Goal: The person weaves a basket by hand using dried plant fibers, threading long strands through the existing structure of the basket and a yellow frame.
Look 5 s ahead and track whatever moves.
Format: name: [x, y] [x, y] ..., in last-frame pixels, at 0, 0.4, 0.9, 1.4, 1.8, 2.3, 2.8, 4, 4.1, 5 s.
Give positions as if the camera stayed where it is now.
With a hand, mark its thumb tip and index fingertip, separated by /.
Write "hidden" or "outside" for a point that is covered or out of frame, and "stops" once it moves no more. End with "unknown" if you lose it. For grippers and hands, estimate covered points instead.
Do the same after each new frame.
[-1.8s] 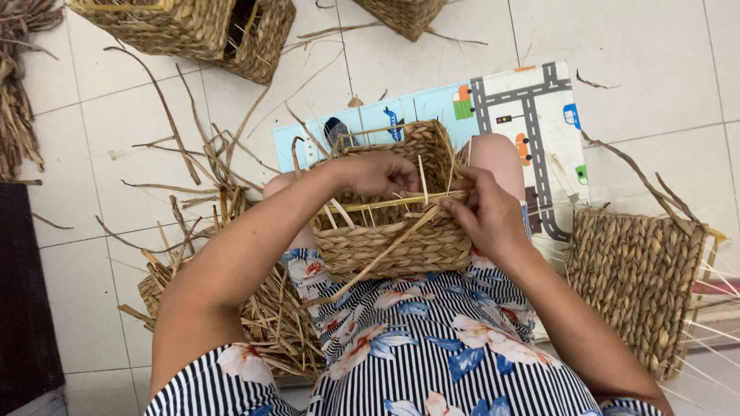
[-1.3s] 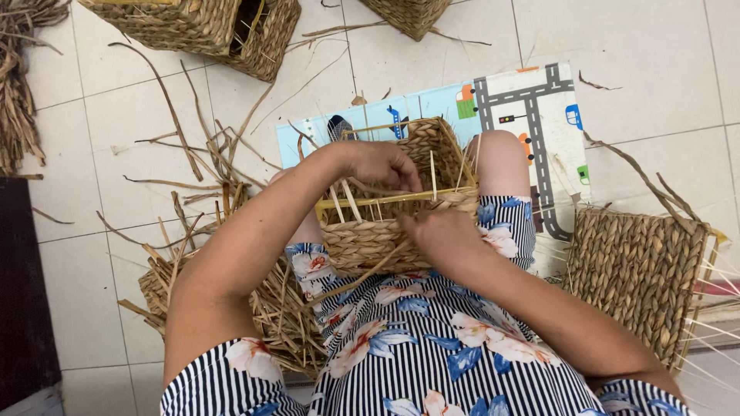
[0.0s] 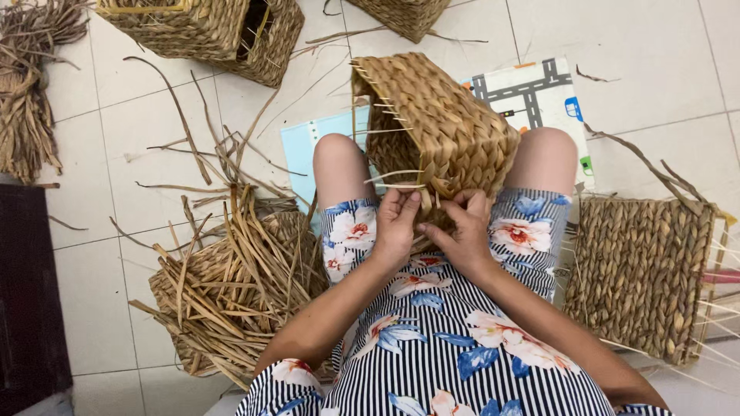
woven basket with yellow frame: [434, 129] [431, 137] [438, 138] [435, 146] [430, 150] [419, 152] [425, 147] [425, 145] [428, 149] [417, 144]
dried fiber strand: hidden [431, 205] [434, 210] [439, 212] [497, 196] [420, 210] hidden [431, 193] [431, 201] [359, 173]
left hand: [415, 194]/[421, 188] [412, 196]/[412, 185] [417, 188]/[417, 185] [386, 185]/[403, 175] [377, 173]/[392, 169] [400, 184]/[403, 178] [412, 189]/[415, 184] [371, 194]/[365, 193] [374, 197]/[367, 185] [367, 180]/[370, 182]
right hand: [423, 229]/[439, 208] [437, 224]/[443, 215] [449, 235]/[453, 229] [472, 231]/[452, 229] [541, 210]/[534, 206] [445, 209]/[445, 201] [416, 182]/[427, 183] [456, 187]/[447, 176] [447, 202]/[440, 186] [435, 153]/[433, 135]

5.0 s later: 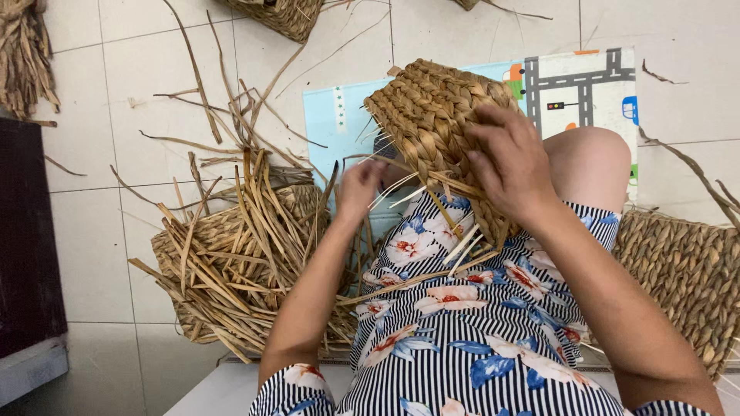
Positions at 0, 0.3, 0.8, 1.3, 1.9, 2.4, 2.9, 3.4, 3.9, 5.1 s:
long dried fiber strand: [410, 281] [410, 281] [410, 281] [410, 281] [410, 281] [410, 281] [410, 281] [410, 281] [401, 283] [428, 261]
dried fiber strand: [376, 158] [376, 152] [378, 141] [364, 133] [364, 133] [364, 133] [364, 133] [364, 133] [364, 133] hidden
left hand: [382, 165]/[385, 167] [410, 147]/[420, 143] [405, 154]/[414, 160] [431, 190]/[433, 181] [436, 188]/[440, 178] [441, 188]/[448, 175] [429, 190]/[436, 183] [430, 190]/[439, 171] [435, 188]/[440, 190] [397, 162]/[402, 155]
right hand: [470, 151]/[470, 130] [447, 142]/[444, 111] [447, 146]/[450, 117] [456, 187]/[456, 168] [450, 191]/[451, 175] [455, 201]/[448, 180] [461, 216]/[446, 185] [449, 219]/[438, 187] [456, 212]/[446, 188] [435, 184]/[416, 140]

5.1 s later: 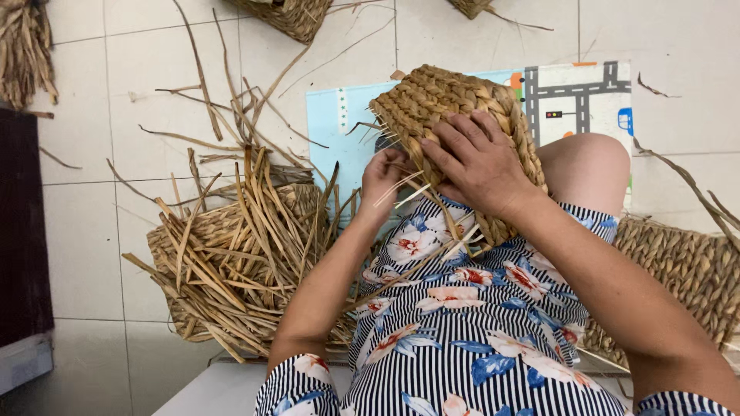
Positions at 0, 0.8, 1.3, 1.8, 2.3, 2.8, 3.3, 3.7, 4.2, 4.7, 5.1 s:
long dried fiber strand: [437, 254] [372, 175] hidden hidden hidden hidden hidden hidden hidden hidden hidden
left hand: [403, 162]/[408, 155] [366, 190]/[361, 169] [409, 185]/[409, 180] [397, 164]/[396, 163] [420, 178]/[422, 175] [424, 168]/[424, 155] [420, 171]/[413, 164] [358, 149]/[354, 143] [424, 175]/[418, 171] [399, 151]/[400, 146] [404, 164]/[408, 154]
right hand: [442, 183]/[426, 137] [437, 187]/[422, 142] [440, 184]/[423, 140] [442, 182]/[422, 136] [443, 175]/[427, 175] [440, 172]/[435, 170] [436, 179]/[431, 162] [437, 184]/[432, 173] [434, 175]/[433, 152] [428, 179]/[426, 166] [433, 169]/[431, 163]

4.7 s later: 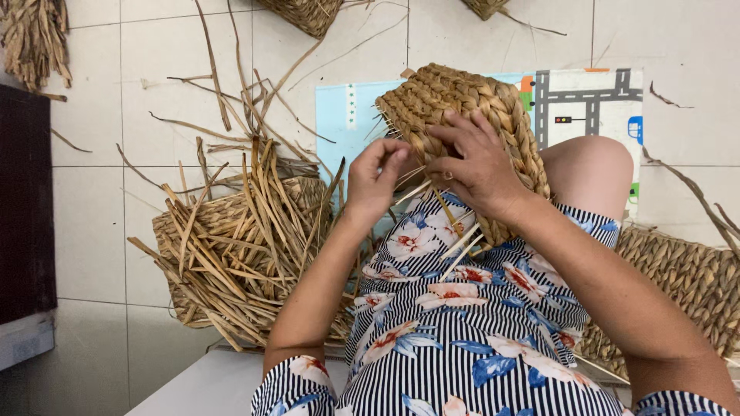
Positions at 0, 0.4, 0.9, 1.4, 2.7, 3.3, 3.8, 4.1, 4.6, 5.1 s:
long dried fiber strand: hidden hidden hidden hidden hidden hidden [390, 159] [351, 162] [323, 212] [410, 175]
left hand: [405, 152]/[407, 148] [409, 165]/[414, 155] [414, 161]/[419, 148] [418, 161]/[424, 153] [411, 144]/[419, 136] [418, 195]/[413, 176] [366, 153]/[364, 149] [298, 142]/[301, 142] [195, 186]/[208, 178] [421, 167]/[424, 164]
right hand: [433, 182]/[432, 169] [439, 172]/[438, 166] [439, 157]/[438, 153] [433, 162]/[433, 157] [441, 134]/[435, 120] [439, 146]/[436, 133] [438, 187]/[425, 138] [442, 187]/[428, 138] [437, 180]/[428, 173] [437, 173]/[432, 168]

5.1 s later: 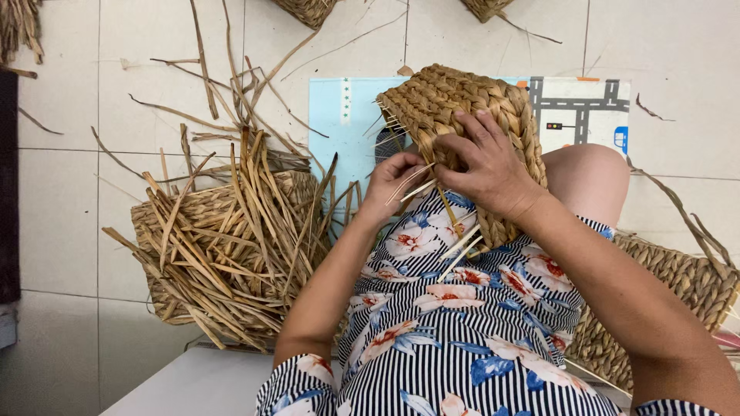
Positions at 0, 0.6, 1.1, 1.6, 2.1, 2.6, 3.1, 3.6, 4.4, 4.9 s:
long dried fiber strand: [414, 176] hidden hidden hidden hidden [338, 299] [376, 302] [380, 303] [567, 197] [467, 205]
left hand: [426, 169]/[428, 166] [431, 163]/[436, 157] [431, 164]/[435, 154] [431, 181]/[429, 172] [426, 194]/[425, 189] [335, 249]/[341, 213] [436, 204]/[435, 202] [423, 184]/[418, 170] [425, 154]/[425, 142] [433, 160]/[429, 158]
right hand: [443, 176]/[440, 171] [443, 183]/[441, 156] [440, 186]/[442, 175] [438, 181]/[448, 151] [440, 178]/[444, 151] [438, 184]/[442, 150] [435, 180]/[436, 147] [437, 222]/[440, 210] [698, 178]/[691, 186] [455, 157]/[453, 152]

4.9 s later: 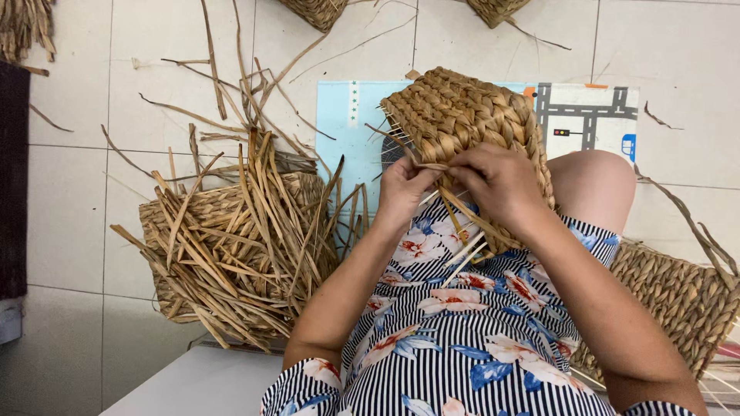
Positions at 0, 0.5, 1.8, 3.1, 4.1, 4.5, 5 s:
long dried fiber strand: [468, 214] [471, 212] [481, 249] hidden hidden hidden hidden
left hand: [436, 168]/[432, 166] [421, 173]/[430, 163] [427, 166]/[432, 162] [411, 153]/[412, 144] [424, 176]/[430, 158] [403, 210]/[414, 204] [452, 241]/[437, 204]
right hand: [457, 167]/[455, 162] [445, 175]/[441, 162] [448, 211]/[445, 171] [450, 151]/[446, 133] [447, 159]/[441, 136] [456, 156]/[452, 136] [459, 155]/[456, 137]

